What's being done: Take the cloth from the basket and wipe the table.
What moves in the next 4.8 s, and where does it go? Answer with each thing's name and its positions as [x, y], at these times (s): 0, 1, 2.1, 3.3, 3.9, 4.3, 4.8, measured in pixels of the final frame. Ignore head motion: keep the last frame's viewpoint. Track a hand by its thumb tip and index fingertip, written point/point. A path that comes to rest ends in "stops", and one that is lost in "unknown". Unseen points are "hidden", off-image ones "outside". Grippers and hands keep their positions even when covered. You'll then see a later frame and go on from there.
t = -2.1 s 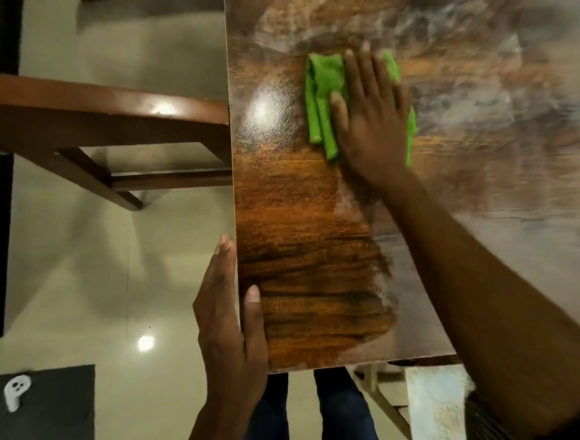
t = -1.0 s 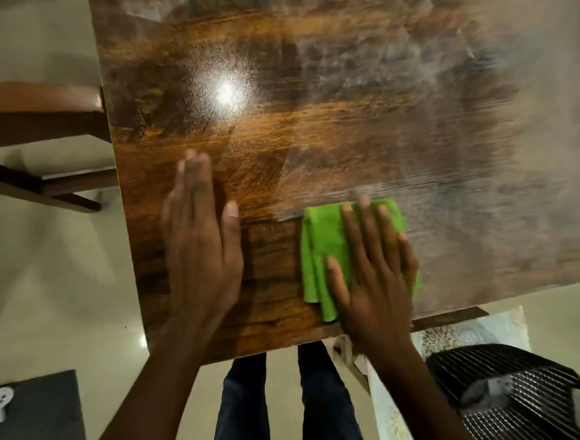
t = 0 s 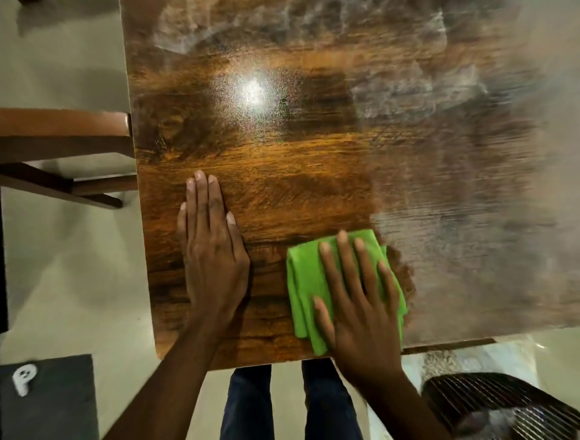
green cloth: [344, 290] [412, 278] [412, 125] [508, 281] [444, 262] outside [550, 223]
left hand: [223, 214]/[203, 178] [325, 203]/[306, 161] [328, 204]/[319, 160] [331, 204]/[320, 160] [331, 204]/[321, 160] [331, 204]/[322, 159] [475, 177]/[465, 130]
right hand: [320, 294]/[333, 247] [385, 270]/[409, 226] [391, 118]/[410, 71] [481, 276]/[505, 233] [418, 262]/[438, 216] outside [532, 221]/[549, 178]

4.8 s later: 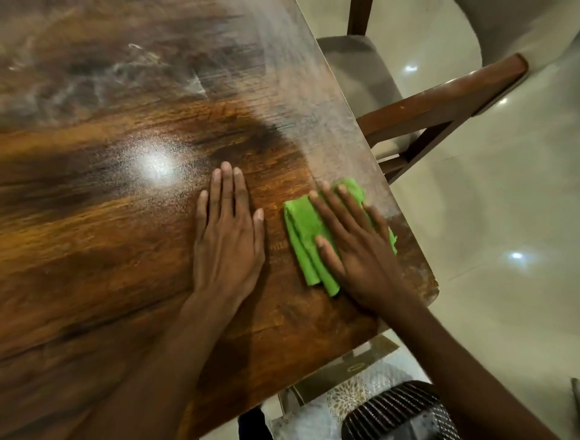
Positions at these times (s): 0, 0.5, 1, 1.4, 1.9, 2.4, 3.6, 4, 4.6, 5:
green cloth: [335, 234] [332, 209] [301, 116] [153, 119] [388, 268] [325, 136] [23, 430] [223, 337] [229, 337] [229, 337]
left hand: [255, 210]/[233, 171] [255, 212]/[234, 170] [259, 216]/[237, 173] [260, 226]/[243, 179] [254, 212]/[233, 171] [254, 210]/[233, 170] outside outside unknown
right hand: [321, 237]/[321, 195] [319, 205]/[319, 164] [279, 102]/[288, 69] [130, 113]/[125, 76] [387, 257]/[384, 220] [315, 129]/[314, 94] outside [178, 370]/[177, 305] unknown

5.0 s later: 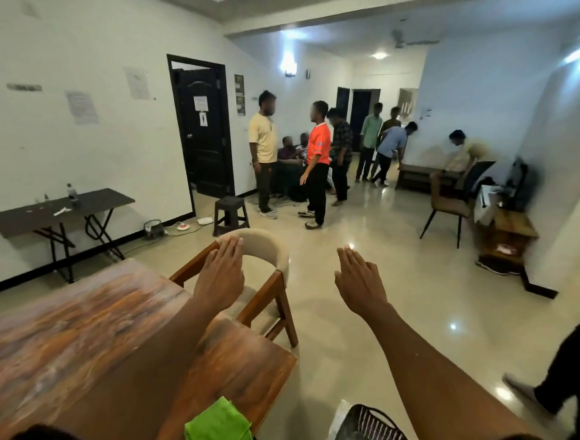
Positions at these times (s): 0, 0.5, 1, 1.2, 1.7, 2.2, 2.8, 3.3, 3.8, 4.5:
left hand: [241, 266]/[237, 234] [374, 294]/[359, 260] [423, 319]/[404, 289] [442, 341]/[424, 311] [467, 341]/[448, 317] [460, 328]/[440, 310] [414, 283]/[398, 273] [368, 270]/[352, 262] [332, 311]/[314, 312] [277, 312]/[259, 327]
right hand: [338, 270]/[342, 247] [446, 299]/[446, 276] [487, 332]/[486, 312] [503, 353]/[501, 333] [516, 344]/[511, 329] [493, 323]/[485, 310] [442, 280]/[435, 271] [385, 264]/[376, 257] [336, 286]/[323, 282] [275, 295]/[258, 294]

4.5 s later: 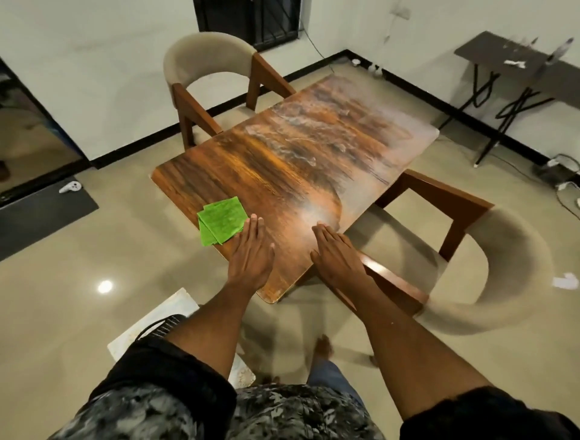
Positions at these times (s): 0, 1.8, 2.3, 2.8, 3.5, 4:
green cloth: [222, 220] [292, 254] [294, 239] [318, 228] [344, 218] [318, 181]
left hand: [271, 240]/[258, 220] [234, 243]/[217, 240] [234, 245]/[218, 240] [264, 223]/[246, 216] [294, 194]/[281, 184] [299, 195]/[285, 185]
right hand: [312, 248]/[317, 225] [287, 250]/[284, 237] [283, 239]/[283, 219] [309, 227]/[305, 208] [338, 219]/[334, 200] [306, 178]/[304, 163]

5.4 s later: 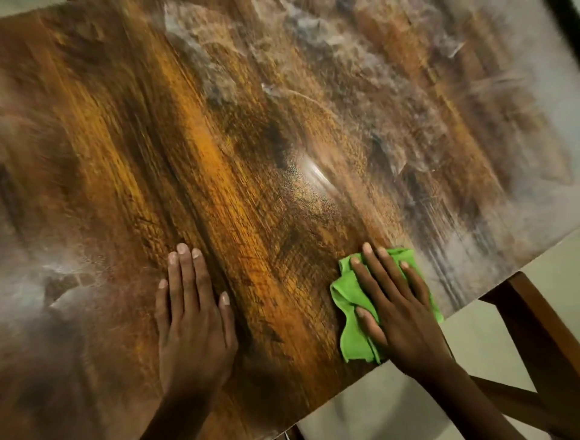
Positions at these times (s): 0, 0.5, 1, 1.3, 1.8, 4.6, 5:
green cloth: [382, 303] [259, 127] [412, 292] [371, 235] [379, 302] [445, 226] [463, 251]
right hand: [359, 305]/[358, 259] [235, 127]/[234, 91] [400, 295]/[400, 254] [357, 235]/[362, 194] [375, 309]/[375, 268] [449, 233]/[443, 198] [462, 258]/[456, 221]

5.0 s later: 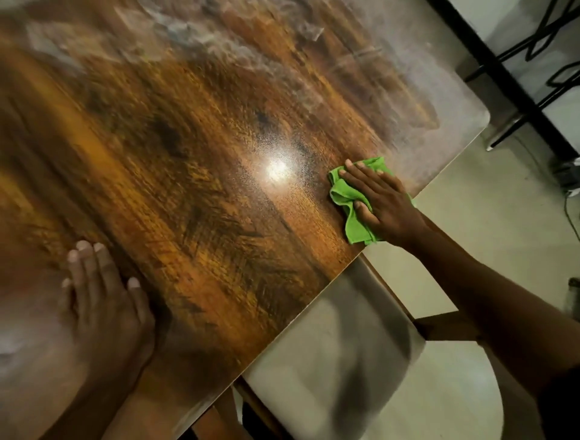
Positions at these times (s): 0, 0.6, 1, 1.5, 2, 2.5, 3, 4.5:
left hand: [131, 272]/[99, 239] [229, 347]/[210, 265] outside unknown
right hand: [354, 201]/[343, 171] [380, 426]/[409, 348] outside unknown

